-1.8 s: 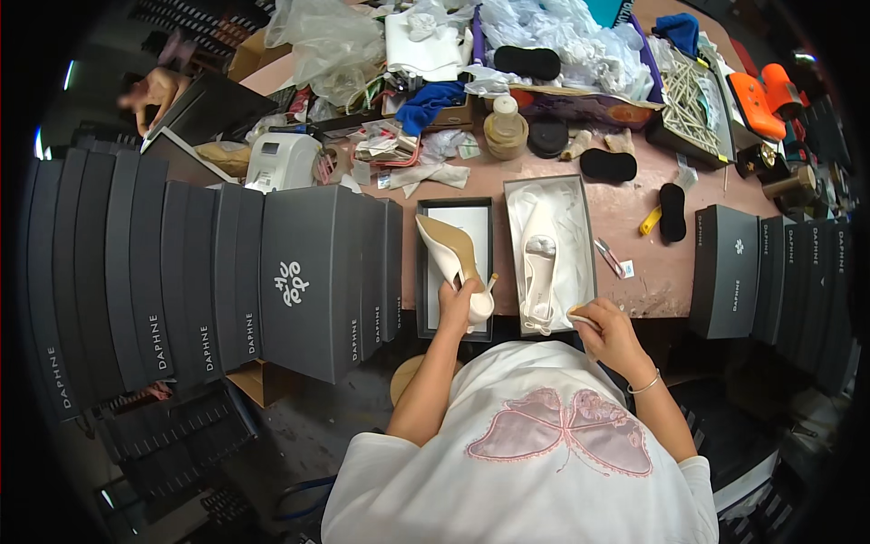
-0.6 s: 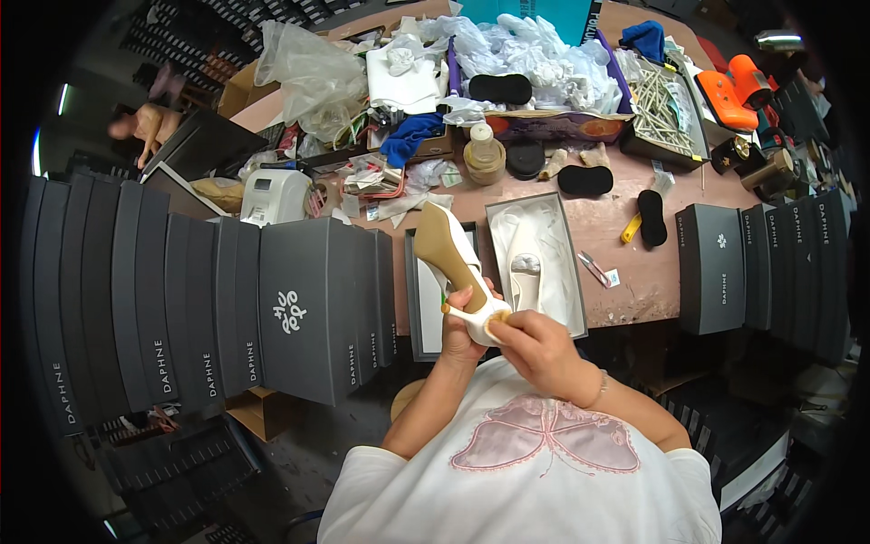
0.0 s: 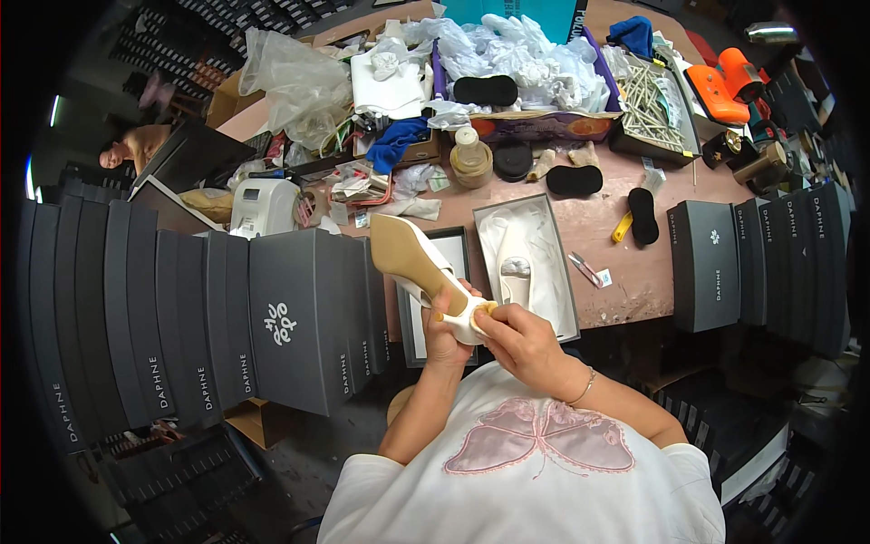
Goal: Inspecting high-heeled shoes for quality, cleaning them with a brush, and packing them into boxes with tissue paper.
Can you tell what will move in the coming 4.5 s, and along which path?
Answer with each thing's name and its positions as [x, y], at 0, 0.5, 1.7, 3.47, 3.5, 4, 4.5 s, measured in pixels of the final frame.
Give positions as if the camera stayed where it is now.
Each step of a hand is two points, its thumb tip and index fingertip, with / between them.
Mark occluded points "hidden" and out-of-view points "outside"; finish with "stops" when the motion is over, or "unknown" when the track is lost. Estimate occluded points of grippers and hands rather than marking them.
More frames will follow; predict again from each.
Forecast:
white slingback high-heeled shoe: [514, 272] [514, 272] [535, 316] [504, 324] [502, 324] [506, 320] [487, 321]
small yellow-stained cleaning cloth: [483, 316] [585, 336] [606, 255] [547, 299] [546, 309] [576, 250] [566, 259]
left hand: [446, 288]/[458, 276] [476, 287]/[440, 261] [523, 302]/[552, 277] [474, 306]/[515, 297] [474, 305]/[514, 296] [471, 308]/[518, 302] [447, 313]/[493, 303]
right hand: [490, 338]/[480, 316] [574, 322]/[572, 314] [588, 254]/[584, 243] [534, 331]/[535, 319] [533, 327]/[535, 315] [560, 259]/[560, 250] [566, 246]/[550, 238]

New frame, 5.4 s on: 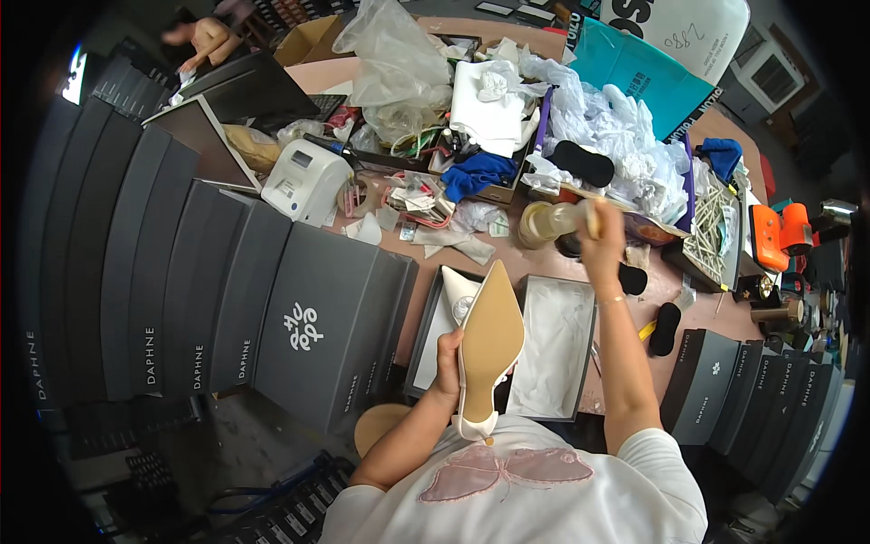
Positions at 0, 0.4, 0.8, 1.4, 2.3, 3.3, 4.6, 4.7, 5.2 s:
white slingback high-heeled shoe: [458, 298] [458, 298] [458, 298] [458, 298] [458, 298] [494, 335] [465, 312] stops
white slingback high-heeled shoe: [489, 345] [489, 364] [509, 382] [534, 402] [594, 358] [543, 341] [611, 359] stops
small yellow-stained cleaning cloth: [593, 215] [572, 211] [517, 389] [539, 396] [650, 287] stops
thin white shoe bag: [552, 345] [552, 345] [552, 345] [552, 345] [552, 345] [552, 345] [534, 340] [535, 342] [539, 353]
crumpled paper stuffing wad: hidden hidden hidden hidden hidden [549, 326] [610, 353] stops
left hand: [453, 326]/[509, 322] [456, 342]/[504, 344] [484, 369]/[517, 352] [518, 382]/[551, 386] [572, 333]/[592, 323] [478, 369]/[473, 334] [509, 366]/[505, 342] [513, 359]/[504, 331] [528, 362]/[513, 328]
right hand: [584, 219]/[596, 200] [564, 219]/[573, 199] [535, 398]/[538, 389] [565, 413]/[569, 411] [607, 403]/[572, 388] [542, 369]/[552, 348] [530, 333]/[538, 314] [536, 344]/[543, 322] [554, 369]/[551, 365]

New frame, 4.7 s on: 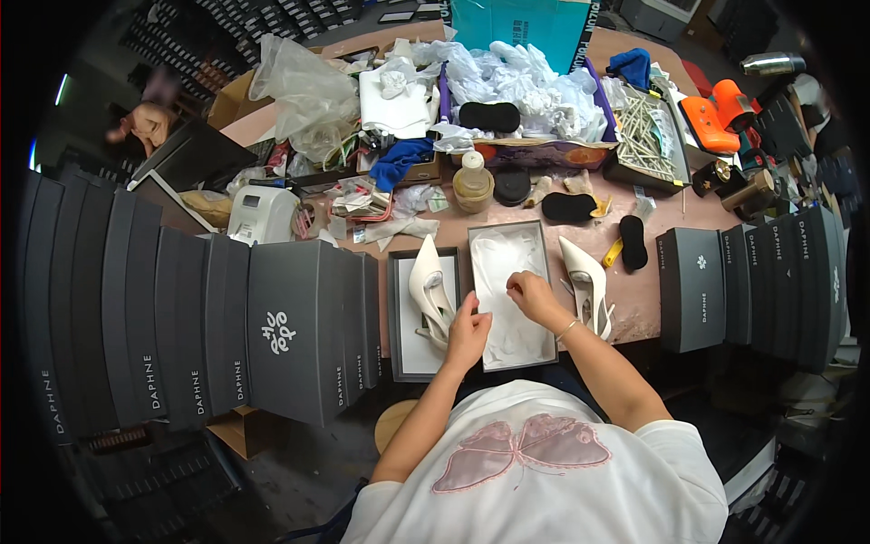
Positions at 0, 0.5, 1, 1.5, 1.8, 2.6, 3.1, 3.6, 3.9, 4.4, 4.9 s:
white slingback high-heeled shoe: [586, 284] [586, 284] [586, 284] [586, 284] [586, 284] [586, 284] [586, 284] [566, 299] [607, 291] [525, 307] [549, 323]
thin white shoe bag: [510, 298] [511, 305] [645, 381] [623, 411] [573, 401] [498, 395] [449, 298] [467, 291] [468, 303] [440, 267] [443, 276]
crumpled paper stuffing wad: [580, 279] [580, 279] [580, 279] [580, 279] [580, 279] [580, 279] [582, 268] [562, 273] [600, 269] [572, 287] [543, 305]
left hand: [489, 317]/[473, 294] [499, 312]/[476, 286] [543, 400]/[544, 403] [564, 391]/[569, 378] [556, 407]/[558, 399] [471, 376]/[491, 352] [519, 293]/[508, 272] [570, 282]/[543, 233] [517, 284]/[505, 247] [452, 298]/[449, 292] [478, 281]/[476, 280]
right hand: [510, 298]/[510, 276] [526, 309]/[523, 308] [679, 376]/[674, 375] [629, 439]/[632, 438] [608, 444]/[609, 426] [535, 365]/[535, 359] [591, 343]/[598, 322] [580, 371]/[592, 355] [639, 351]/[629, 328] [596, 306]/[555, 307] [630, 336]/[580, 335]

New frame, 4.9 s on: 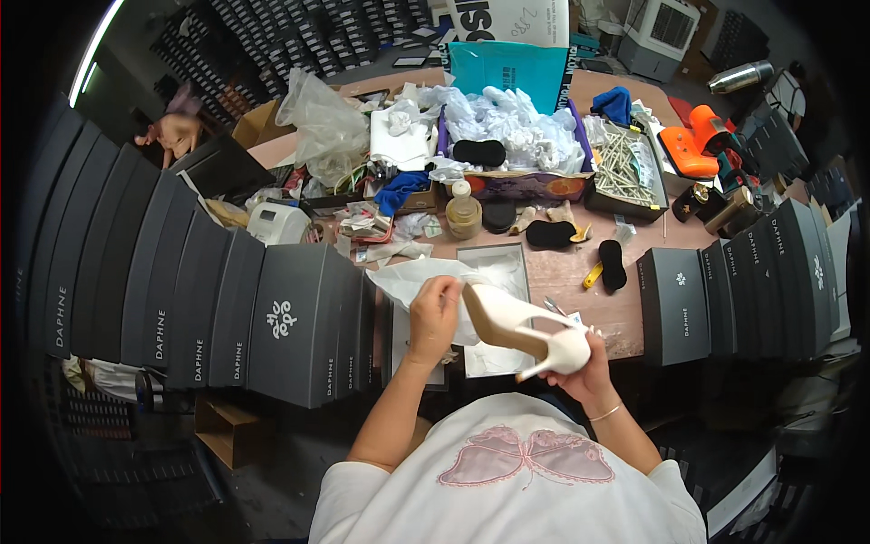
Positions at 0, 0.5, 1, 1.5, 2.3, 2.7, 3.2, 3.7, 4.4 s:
white slingback high-heeled shoe: [523, 330] [498, 353] [498, 356] [536, 329] [539, 293] [541, 291] [548, 309] [518, 328] [496, 336]
thin white shoe bag: [428, 286] [451, 294] stops
crumpled paper stuffing wad: [519, 316] [494, 331] [508, 332] [527, 326] [577, 137] stops
crumpled paper stuffing wad: hidden hidden hidden hidden [546, 165] [547, 153] [529, 308] [507, 314] [482, 319]
left hand: [455, 285]/[454, 286] [476, 297]/[492, 293] [473, 301]/[487, 297] [487, 291]/[494, 287] [487, 282]/[491, 279] [491, 279]/[494, 275] [490, 280]/[503, 272] [469, 279]/[497, 271] [448, 289]/[465, 281]
right hand: [594, 334]/[549, 336] [529, 361]/[525, 326] [524, 338]/[523, 331] [528, 334]/[523, 313] [544, 172]/[542, 158] [545, 159]/[546, 137] [549, 321]/[531, 306] [507, 332]/[509, 285] [541, 434]/[517, 382]

